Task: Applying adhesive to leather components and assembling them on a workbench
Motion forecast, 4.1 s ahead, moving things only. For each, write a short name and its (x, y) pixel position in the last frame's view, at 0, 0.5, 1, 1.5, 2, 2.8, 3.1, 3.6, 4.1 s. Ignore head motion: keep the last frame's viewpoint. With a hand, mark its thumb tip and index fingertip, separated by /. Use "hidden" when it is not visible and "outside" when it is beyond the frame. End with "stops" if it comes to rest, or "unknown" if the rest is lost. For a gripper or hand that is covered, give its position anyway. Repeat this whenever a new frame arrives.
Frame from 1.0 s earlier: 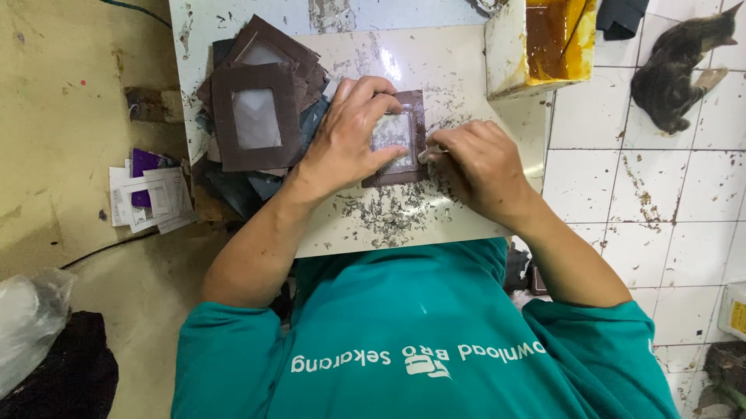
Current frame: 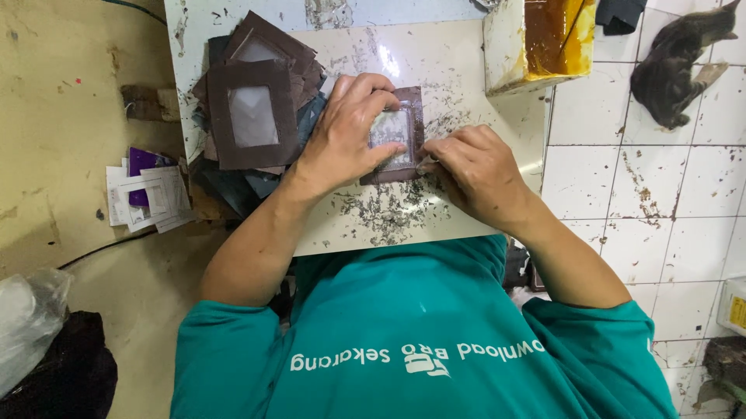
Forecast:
brown leather frame with clear window: (390, 136) (392, 136) (391, 136) (391, 137) (330, 68) outside outside outside hidden
small white stick tool: (429, 157) (462, 138) (444, 160) (453, 161) (435, 68) (410, 63) (410, 62) (409, 65) (412, 70)
left hand: (405, 151)/(393, 108) (405, 153)/(394, 102) (397, 151)/(400, 88) (396, 150)/(400, 86) (292, 47)/(288, 30) outside outside outside (270, 106)/(246, 68)
right hand: (426, 166)/(427, 146) (460, 138)/(465, 126) (440, 160)/(435, 147) (448, 163)/(439, 148) (459, 61)/(453, 52) (424, 58)/(417, 52) (422, 56)/(417, 51) (424, 58)/(419, 55) (428, 63)/(425, 56)

